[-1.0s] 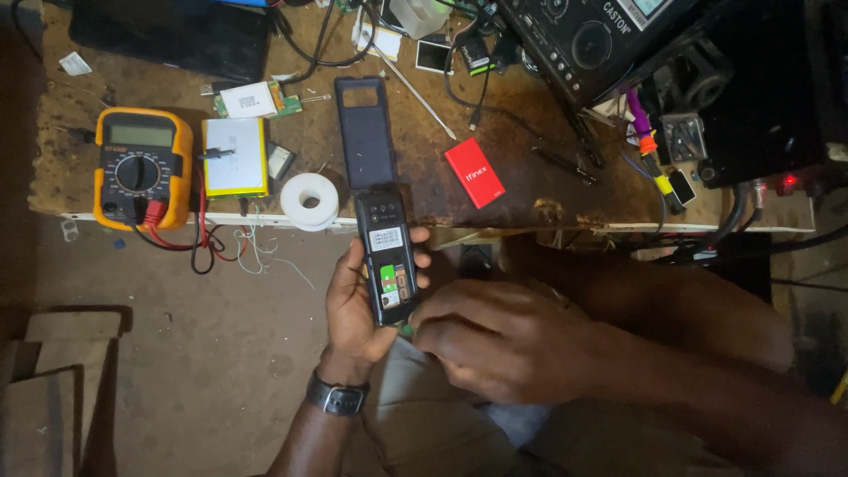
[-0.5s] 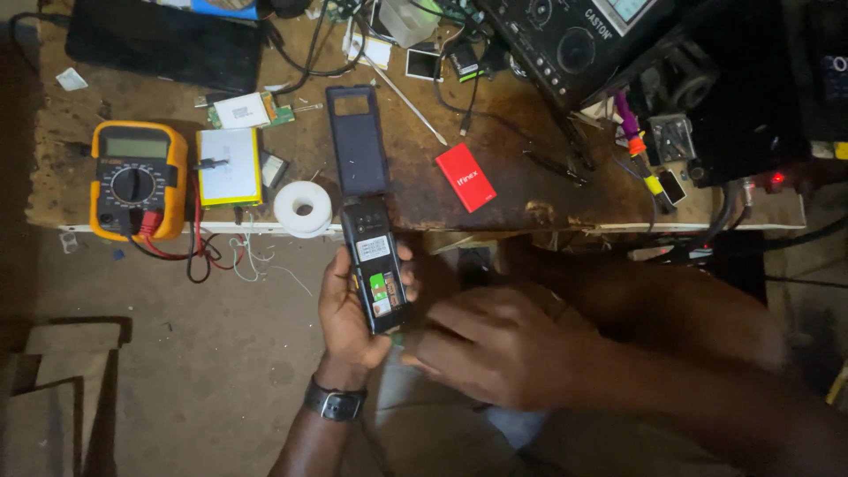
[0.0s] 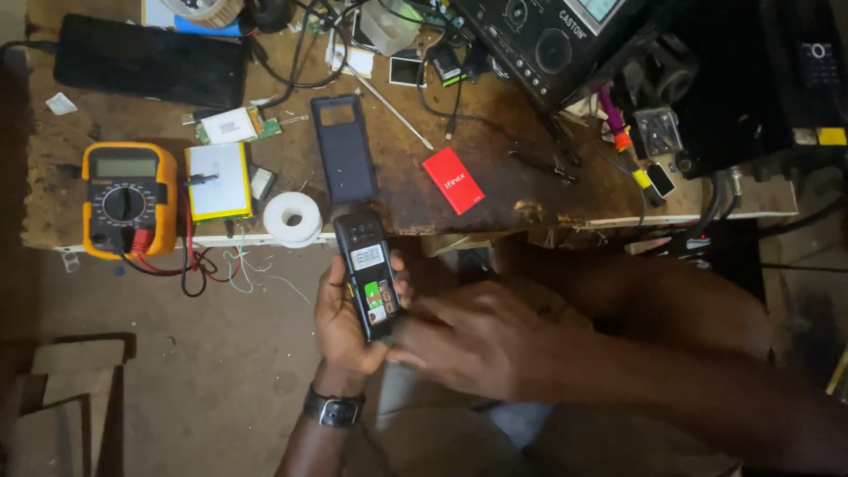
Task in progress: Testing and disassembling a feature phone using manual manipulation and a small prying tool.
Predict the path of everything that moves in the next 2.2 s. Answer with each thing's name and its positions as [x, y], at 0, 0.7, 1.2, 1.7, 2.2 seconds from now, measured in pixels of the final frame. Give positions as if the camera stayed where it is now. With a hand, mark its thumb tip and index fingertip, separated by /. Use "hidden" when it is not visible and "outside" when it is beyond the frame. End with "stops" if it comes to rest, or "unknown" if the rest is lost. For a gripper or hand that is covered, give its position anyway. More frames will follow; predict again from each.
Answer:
small green screwdriver: [388, 342] hidden hidden [418, 170] [386, 186]
right hand: [396, 352]/[406, 337] [393, 355]/[401, 349] [399, 352]/[403, 365] [420, 181]/[417, 165] [394, 189]/[380, 177]

